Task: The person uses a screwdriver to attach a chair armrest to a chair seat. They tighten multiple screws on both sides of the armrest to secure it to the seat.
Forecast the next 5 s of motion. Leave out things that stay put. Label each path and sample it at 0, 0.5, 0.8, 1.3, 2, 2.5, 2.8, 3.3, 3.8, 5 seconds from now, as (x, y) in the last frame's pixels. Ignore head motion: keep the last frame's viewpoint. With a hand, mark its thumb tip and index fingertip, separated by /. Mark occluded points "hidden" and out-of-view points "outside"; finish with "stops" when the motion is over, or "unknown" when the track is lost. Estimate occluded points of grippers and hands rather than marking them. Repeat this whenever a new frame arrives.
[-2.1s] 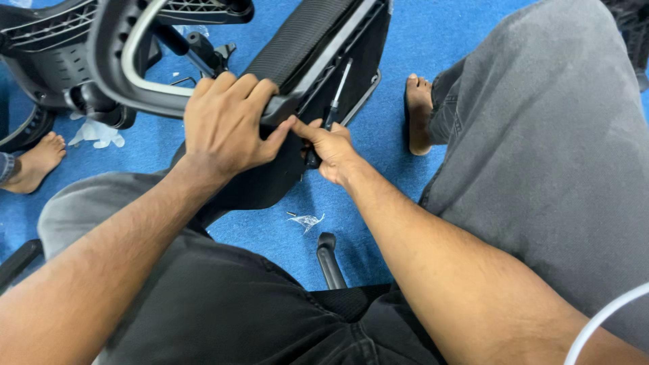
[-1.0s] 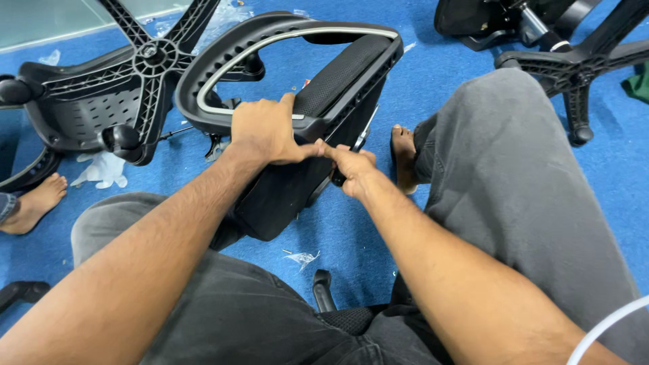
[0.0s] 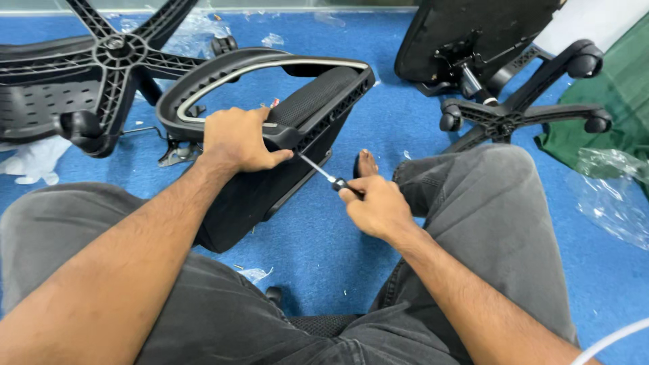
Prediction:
black-handled screwdriver: (338, 184) (335, 180) (336, 180) (335, 179) (334, 180) (334, 181) (325, 195) (325, 191) stops
left hand: (288, 158)/(263, 118) (288, 160)/(265, 120) (288, 160)/(265, 122) (289, 159)/(263, 119) (289, 136)/(247, 134) (293, 143)/(256, 131) (294, 141)/(252, 134) (292, 141)/(252, 133) (290, 141)/(247, 134) (288, 142)/(247, 137)
right hand: (342, 192)/(343, 192) (341, 190)/(341, 179) (343, 191)/(342, 181) (341, 185)/(340, 183) (345, 192)/(350, 179) (339, 193)/(345, 188) (330, 199)/(335, 212) (330, 197)/(339, 202) (337, 189)/(340, 190) (332, 193)/(343, 201)

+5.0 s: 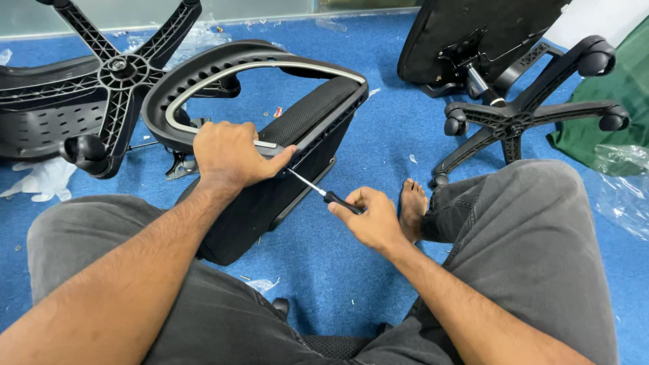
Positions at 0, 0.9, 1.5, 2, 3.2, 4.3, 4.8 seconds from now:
right hand: (335, 202)/(345, 210) (332, 200)/(342, 217) (336, 204)/(344, 208) (337, 207)/(343, 206) (331, 205)/(329, 217) (333, 207)/(337, 209) (333, 212)/(339, 217)

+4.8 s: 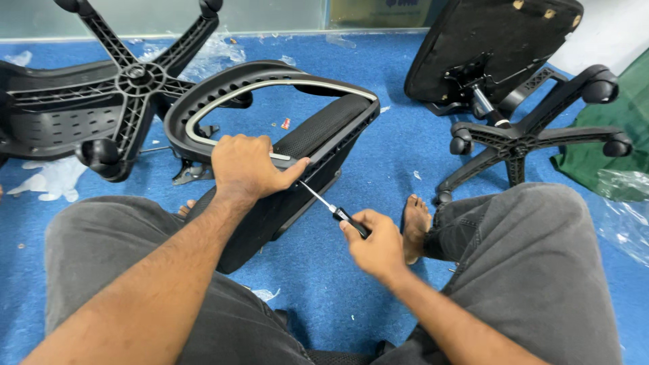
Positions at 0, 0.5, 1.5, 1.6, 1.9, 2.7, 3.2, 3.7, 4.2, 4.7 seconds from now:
right hand: (342, 225)/(348, 230) (345, 217)/(347, 229) (345, 218)/(348, 223) (343, 218)/(343, 232) (346, 222)/(351, 221) (345, 213)/(345, 228) (343, 216)/(341, 233) (341, 213)/(341, 232) (338, 211)/(339, 233) (337, 214)/(334, 230)

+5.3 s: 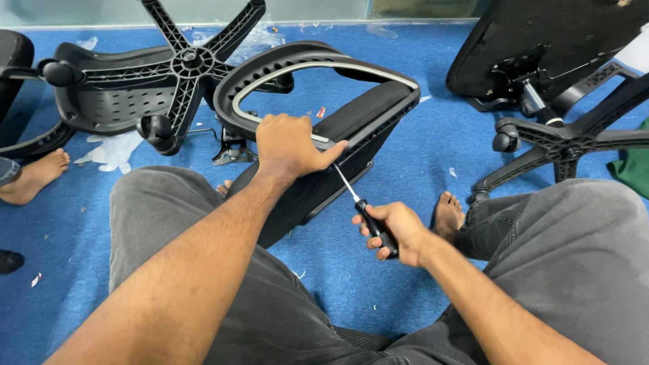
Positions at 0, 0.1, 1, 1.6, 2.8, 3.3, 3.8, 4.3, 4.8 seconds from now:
right hand: (365, 206)/(356, 220) (370, 207)/(364, 219) (364, 216)/(363, 223) (364, 209)/(360, 218) (375, 200)/(373, 209) (369, 200)/(364, 216) stops

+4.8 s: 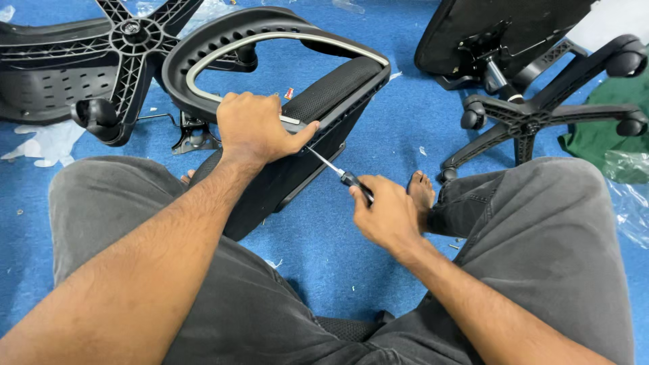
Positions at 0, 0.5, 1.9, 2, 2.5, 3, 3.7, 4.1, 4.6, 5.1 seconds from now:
right hand: (346, 197)/(349, 199) (353, 184)/(354, 191) (345, 177)/(340, 194) (348, 168)/(342, 188) (341, 181)/(333, 195) (340, 175)/(340, 193) (339, 184)/(348, 195) (343, 188)/(342, 199) (346, 186)/(341, 199) (344, 186)/(353, 190)

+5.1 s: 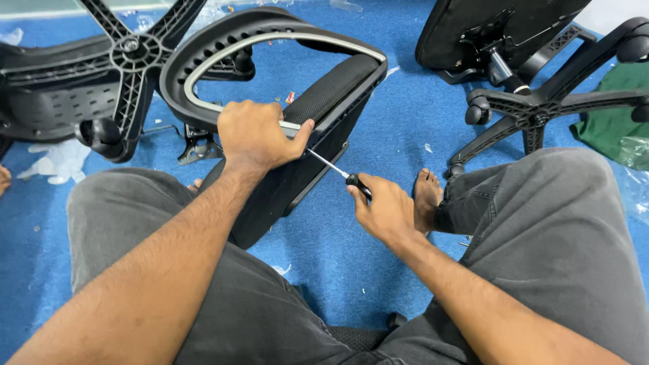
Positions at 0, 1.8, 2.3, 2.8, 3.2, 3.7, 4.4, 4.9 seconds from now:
black chair seat with loop armrests: (290, 114) (240, 129) (260, 120) (286, 107) (269, 105) (278, 105) (276, 93) (298, 83)
black-handled screwdriver: (351, 179) (276, 223) (297, 244) (317, 266) (325, 310) (328, 306) (332, 300) (366, 124)
left hand: (308, 125)/(275, 119) (351, 148)/(335, 124) unknown
right hand: (348, 190)/(357, 192) (273, 227)/(277, 221) (272, 232)/(273, 227) (316, 268)/(322, 265) (325, 319)/(328, 323) (319, 318)/(317, 320) (330, 302)/(326, 305) (352, 120)/(350, 131)

